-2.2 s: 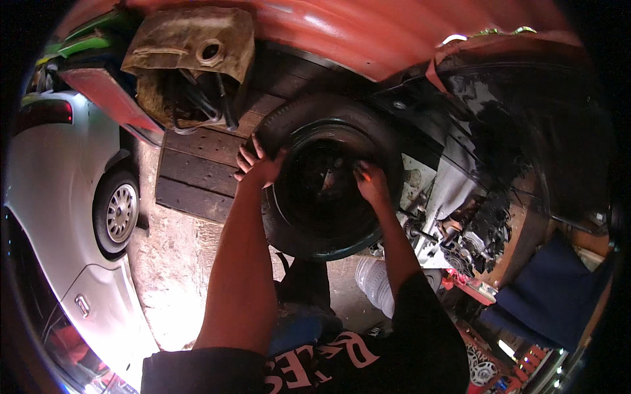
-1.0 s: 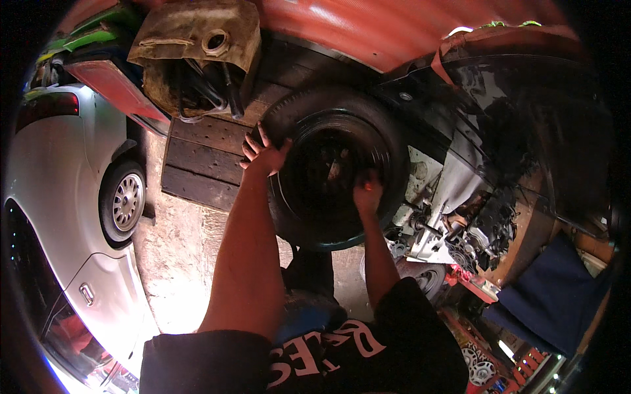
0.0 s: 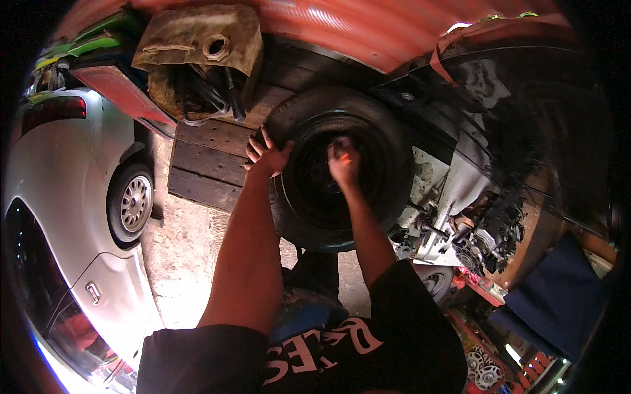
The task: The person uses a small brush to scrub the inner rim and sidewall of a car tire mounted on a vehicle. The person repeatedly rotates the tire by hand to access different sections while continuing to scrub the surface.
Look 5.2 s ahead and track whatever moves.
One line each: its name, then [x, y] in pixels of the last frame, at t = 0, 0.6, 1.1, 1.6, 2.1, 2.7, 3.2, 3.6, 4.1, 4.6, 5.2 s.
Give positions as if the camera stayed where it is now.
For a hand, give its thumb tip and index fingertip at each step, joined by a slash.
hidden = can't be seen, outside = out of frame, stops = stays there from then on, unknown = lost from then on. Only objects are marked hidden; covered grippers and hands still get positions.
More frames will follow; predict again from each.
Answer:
small brush with orange handle: [342, 152] [351, 171] [354, 168] [352, 163] [352, 142] [351, 186] [347, 154] [327, 152] [316, 193] [347, 144] [348, 200]
right hand: [332, 148]/[336, 142] [352, 178]/[359, 165] [346, 148]/[343, 148] [340, 141]/[345, 136] [344, 133]/[350, 126] [343, 184]/[351, 173] [339, 139]/[335, 137] [319, 145]/[321, 135] [307, 203]/[303, 193] [339, 137]/[340, 133] [348, 206]/[354, 201]

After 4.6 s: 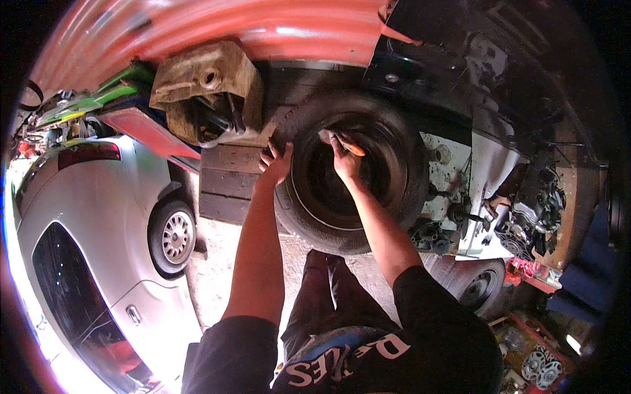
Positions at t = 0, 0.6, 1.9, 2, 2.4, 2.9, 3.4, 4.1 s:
small brush with orange handle: [343, 144] [360, 198] [350, 258] [340, 264] [399, 215] [342, 238] [293, 218] [388, 253]
left hand: [291, 150]/[290, 140] [287, 150]/[264, 142] [290, 155]/[266, 145] [288, 156]/[264, 145] [287, 152]/[261, 141] unknown
right hand: [333, 139]/[334, 136] [361, 204]/[366, 198] [365, 248]/[370, 234] [349, 256]/[351, 241] [391, 221]/[399, 215] [334, 239]/[336, 235] [289, 223]/[294, 214] [387, 249]/[386, 238]

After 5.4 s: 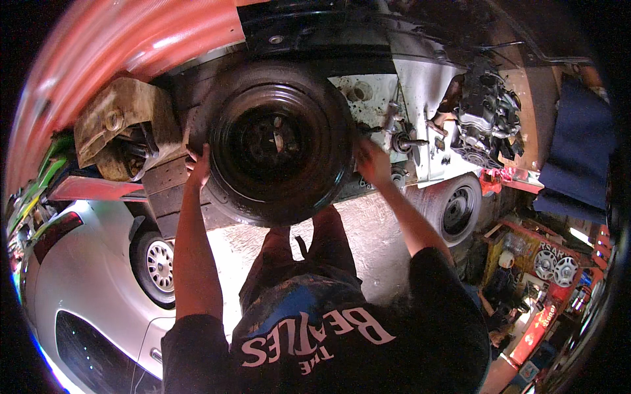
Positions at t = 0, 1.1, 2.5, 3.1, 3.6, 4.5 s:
small brush with orange handle: [360, 152] [358, 128] [372, 140] [362, 104] [357, 78] [357, 154]
left hand: [214, 144]/[192, 143] [223, 161]/[206, 152] [216, 153]/[198, 151] [206, 161]/[190, 156] [205, 153]/[187, 151] [207, 148]/[187, 149]
right hand: [360, 157]/[362, 149] [353, 136]/[347, 126] [367, 146]/[360, 137] [349, 108]/[349, 101] [348, 84]/[347, 79] [346, 154]/[347, 152]

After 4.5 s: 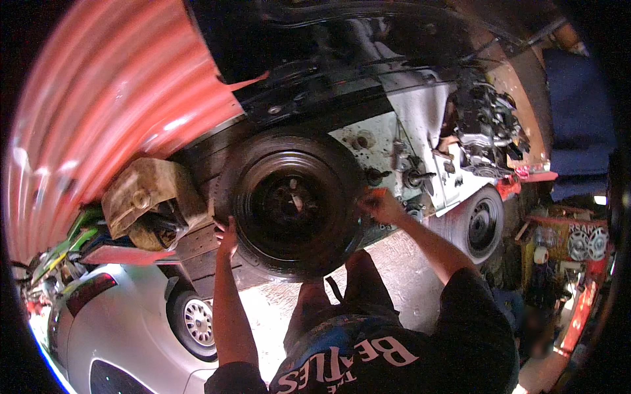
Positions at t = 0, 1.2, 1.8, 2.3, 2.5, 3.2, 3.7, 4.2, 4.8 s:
small brush with orange handle: [368, 201] [279, 145] [286, 144] [237, 158] [308, 126] [296, 128] [254, 162] [373, 204] [387, 212]
black tire on dark steel rim: [290, 202] [296, 203] [297, 203] [302, 200] [295, 203] [295, 203] [295, 202] [296, 203] [305, 193]
left hand: [229, 216]/[210, 218] [239, 219]/[216, 218] [242, 219]/[220, 219] stops
right hand: [358, 203]/[359, 201] [268, 145]/[271, 138] [272, 143]/[277, 142] [231, 160]/[233, 153] [298, 128]/[305, 131] [288, 132]/[293, 133] [259, 160]/[255, 149] [371, 209]/[368, 199] [372, 219]/[373, 205]

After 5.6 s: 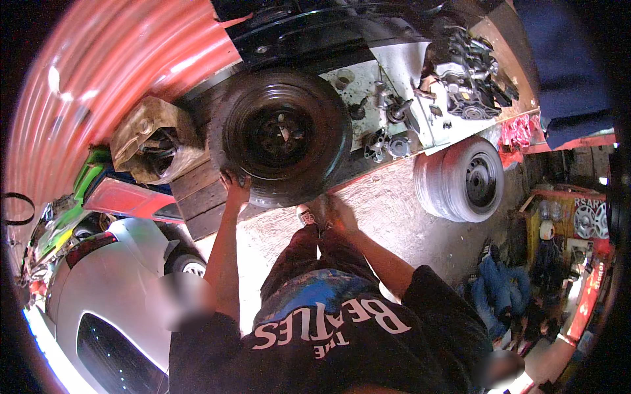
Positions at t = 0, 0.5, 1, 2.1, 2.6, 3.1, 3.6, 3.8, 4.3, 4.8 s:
small brush with orange handle: [327, 209] [352, 182] [368, 149] [312, 205] [296, 213] [272, 209] [287, 209] [264, 207] [264, 204] [296, 206]
left hand: [250, 176]/[227, 167] [250, 175]/[232, 164] [242, 181]/[238, 173] [243, 183]/[244, 175] [240, 181]/[240, 176] [242, 177]/[238, 175] [244, 180]/[235, 171] stops
right hand: [327, 201]/[327, 194] [343, 179]/[349, 170] [359, 151]/[360, 143] [313, 213]/[313, 207] [299, 214]/[297, 202] [272, 212]/[270, 201] [287, 209]/[286, 194] [265, 209]/[264, 197] [266, 206]/[266, 190] [295, 209]/[298, 195]

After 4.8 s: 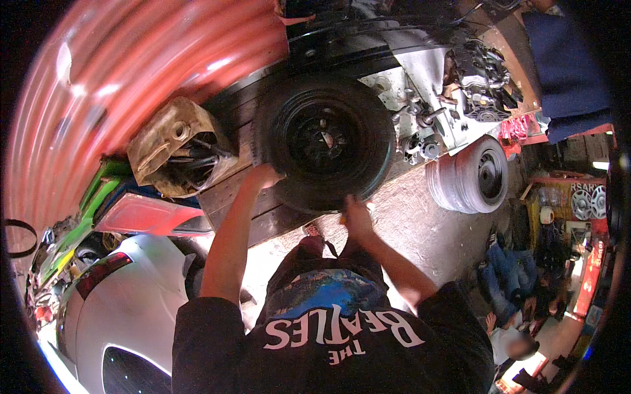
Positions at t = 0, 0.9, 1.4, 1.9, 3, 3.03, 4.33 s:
small brush with orange handle: [345, 212] [299, 155] [285, 154] [283, 186] [262, 155] [263, 168] [272, 145]
left hand: [286, 178]/[271, 178] [276, 178]/[267, 185] [278, 190]/[271, 186] [265, 202]/[259, 195] [272, 211]/[275, 208] [272, 209]/[274, 207] [275, 201]/[279, 200]
right hand: [345, 214]/[346, 200] [295, 169]/[298, 162] [286, 160]/[285, 152] [290, 193]/[290, 186] [263, 146]/[260, 140] [262, 166]/[258, 160] [266, 149]/[266, 144]

